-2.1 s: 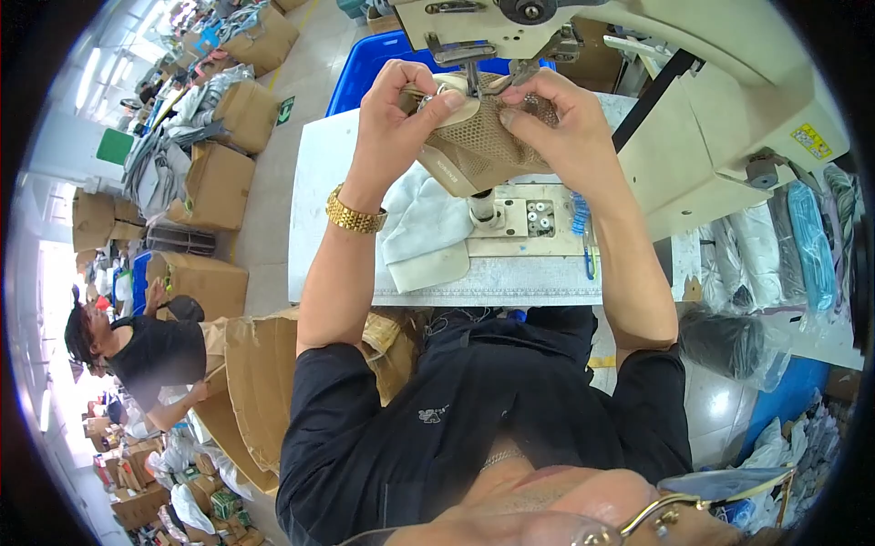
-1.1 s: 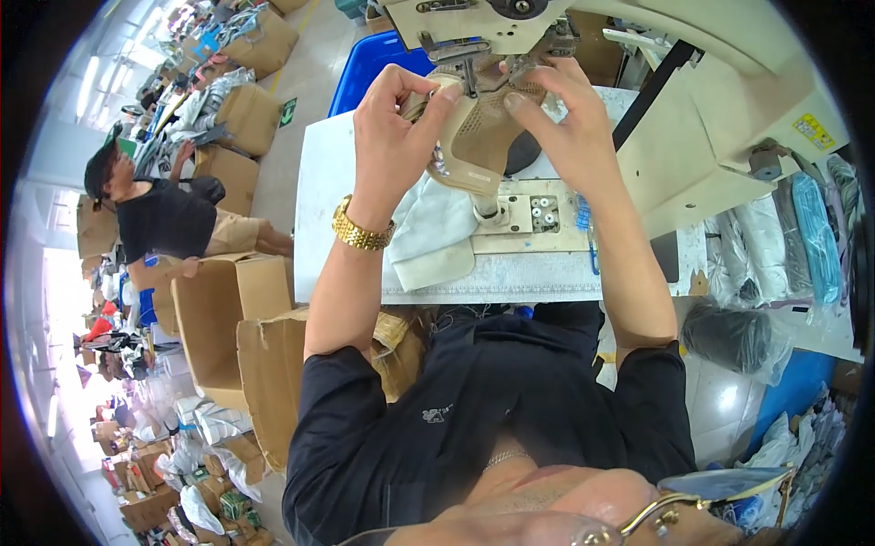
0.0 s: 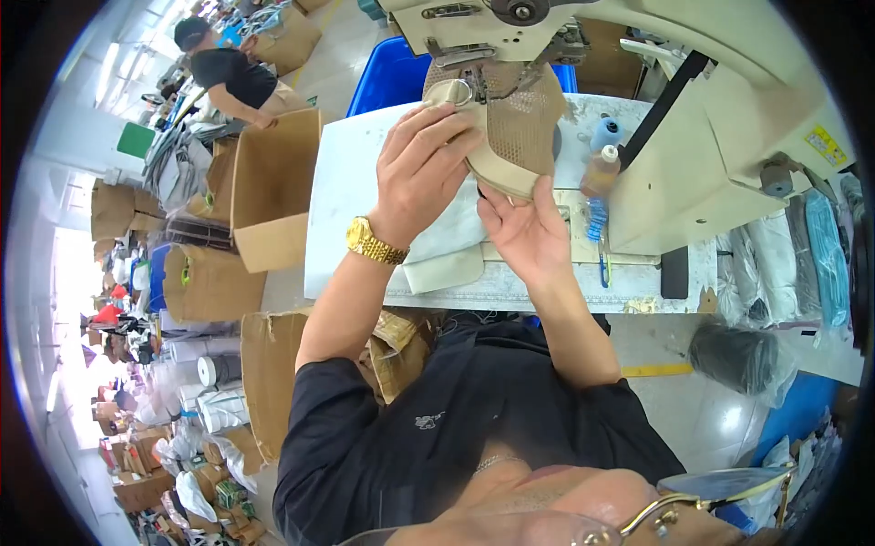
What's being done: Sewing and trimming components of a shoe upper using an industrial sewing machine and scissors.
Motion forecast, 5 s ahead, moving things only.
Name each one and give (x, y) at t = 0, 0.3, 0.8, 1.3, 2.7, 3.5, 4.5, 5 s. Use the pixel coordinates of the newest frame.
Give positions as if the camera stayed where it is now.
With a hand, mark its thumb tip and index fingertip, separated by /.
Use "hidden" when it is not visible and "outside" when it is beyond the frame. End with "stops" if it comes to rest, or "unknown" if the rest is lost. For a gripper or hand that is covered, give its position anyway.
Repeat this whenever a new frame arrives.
beige mesh piece with cream trim: (506, 126) (512, 123) (524, 118) (526, 115) (556, 153) (537, 179) (543, 158) (544, 150)
left hand: (459, 149)/(477, 130) (462, 147)/(476, 132) (467, 141)/(475, 121) (469, 140)/(479, 121) (467, 137)/(477, 118) (468, 137)/(476, 117) (465, 127)/(475, 108) (461, 127)/(475, 107)
right hand: (550, 174)/(510, 151) (556, 180)/(514, 154) (549, 169)/(511, 142) (574, 161)/(548, 144) (510, 235)/(496, 203) (569, 263)/(579, 224) (581, 227)/(590, 185) (584, 211)/(591, 170)

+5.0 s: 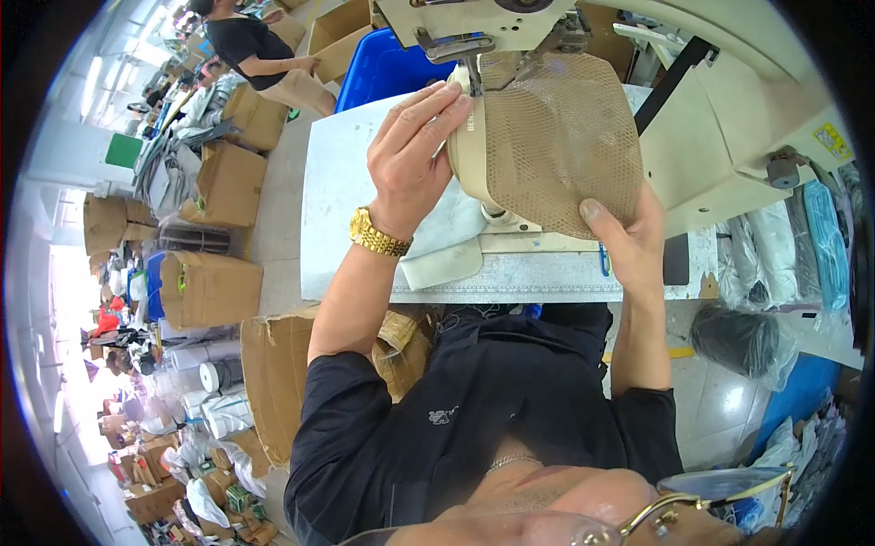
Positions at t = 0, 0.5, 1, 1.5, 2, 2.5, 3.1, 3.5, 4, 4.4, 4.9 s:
beige mesh piece with cream trim: (544, 142) (547, 129) (548, 116) (542, 128) (538, 130) (530, 151) (534, 159) (521, 172) (508, 184) (476, 190) (462, 182)
left hand: (457, 121)/(471, 100) (455, 117)/(467, 99) (461, 122)/(468, 98) (463, 123)/(468, 95) (469, 124)/(469, 94) (472, 131)/(476, 108) (475, 129)/(482, 116) (464, 130)/(473, 111) (469, 132)/(460, 113) (461, 110)/(456, 100) (467, 110)/(455, 88)
right hand: (587, 204)/(593, 160) (584, 185)/(590, 143) (587, 154)/(590, 115) (586, 145)/(580, 122) (578, 143)/(584, 120) (547, 143)/(539, 120) (529, 125)/(515, 106) (528, 122)/(517, 90) (519, 131)/(506, 94) (506, 136)/(503, 91) (494, 139)/(495, 79)

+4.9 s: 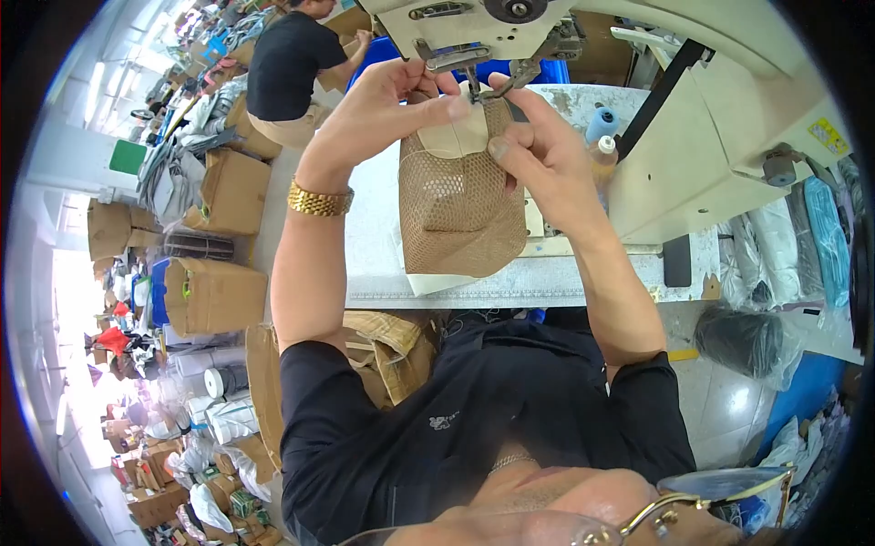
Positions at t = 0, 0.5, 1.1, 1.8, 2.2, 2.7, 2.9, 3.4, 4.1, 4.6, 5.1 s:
beige mesh piece with cream trim: (461, 188) (448, 181) (451, 177) (450, 173) (468, 170) (473, 152) (472, 149) (476, 144) (479, 141) (488, 139) (497, 129)
left hand: (464, 118)/(453, 96) (461, 126)/(449, 90) (458, 112)/(458, 75) (458, 106)/(448, 76) (455, 110)/(442, 88) (460, 115)/(452, 89) (463, 113)/(447, 95) (465, 110)/(444, 98) (466, 99)/(442, 103) (466, 93)/(441, 106) (473, 87)/(454, 108)
right hand: (491, 145)/(491, 86) (482, 146)/(482, 85) (493, 134)/(506, 91) (475, 145)/(483, 93) (491, 131)/(493, 82) (488, 169)/(497, 150) (501, 143)/(515, 120) (506, 130)/(513, 110) (510, 117)/(524, 109) (514, 112)/(520, 98) (535, 109)/(512, 84)

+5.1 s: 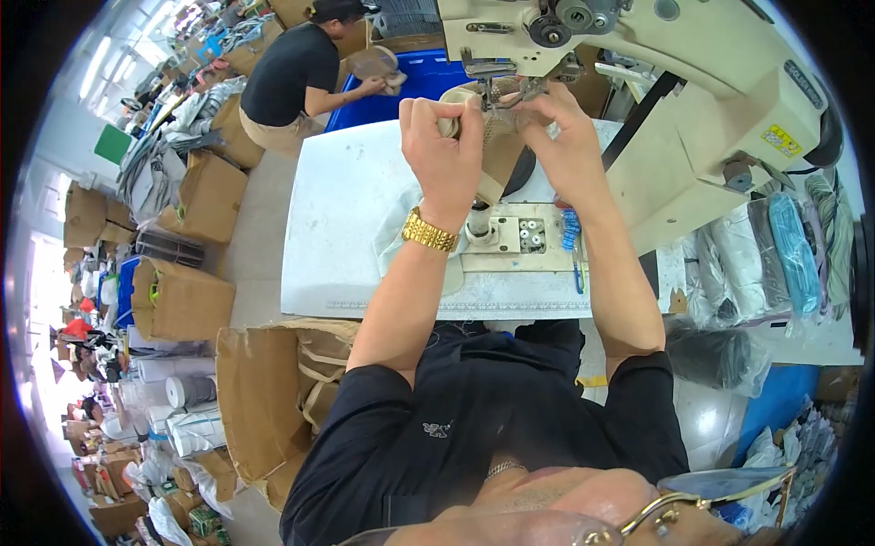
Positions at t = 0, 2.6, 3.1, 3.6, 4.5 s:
beige mesh piece with cream trim: (492, 142) (467, 161) (453, 171) (461, 184) (474, 187)
left hand: (476, 103)/(457, 119) (405, 124)/(439, 83) (474, 112)/(448, 106) (460, 124)/(455, 102) (470, 142)/(468, 114)

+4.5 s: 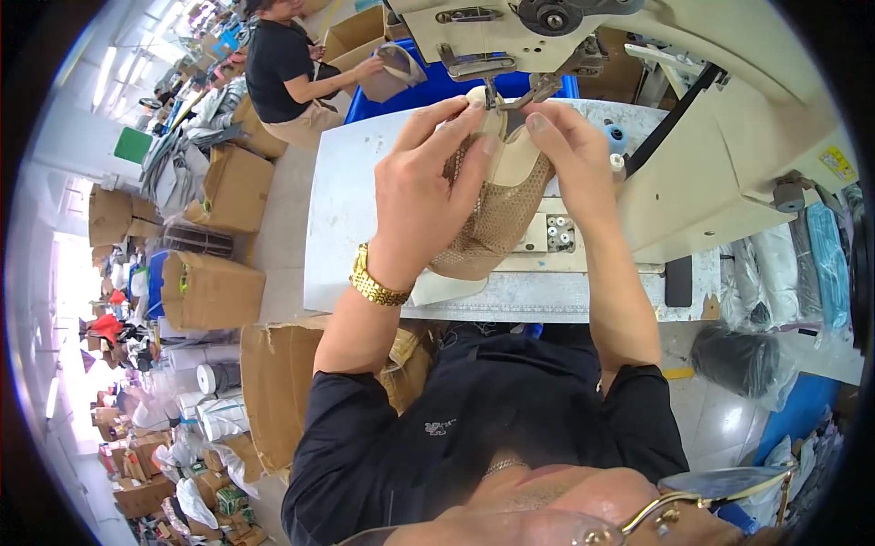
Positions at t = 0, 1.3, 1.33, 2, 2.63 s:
beige mesh piece with cream trim: (492, 194) (493, 194) (496, 195) (510, 194) (511, 199)
left hand: (485, 145)/(482, 113) (503, 154)/(476, 101) (504, 154)/(476, 101) (521, 154)/(485, 100) (521, 149)/(486, 99)
right hand: (530, 119)/(521, 112) (543, 132)/(525, 123) (546, 138)/(528, 128) (584, 99)/(586, 98) (590, 97)/(600, 93)

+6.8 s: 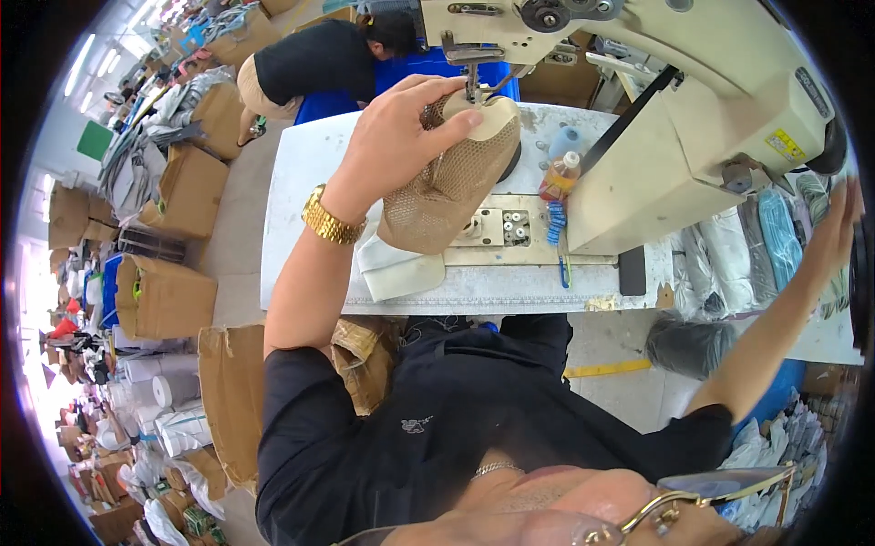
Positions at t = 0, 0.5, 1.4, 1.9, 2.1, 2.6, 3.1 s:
beige mesh piece with cream trim: (454, 171) (459, 156) (463, 159) (459, 162) (453, 159) (448, 155) (458, 148)
left hand: (467, 122)/(454, 89) (464, 145)/(457, 119) (451, 130)/(442, 112) (451, 127)/(442, 112) (451, 125)/(440, 107) (450, 119)/(441, 99) (458, 127)/(441, 97)

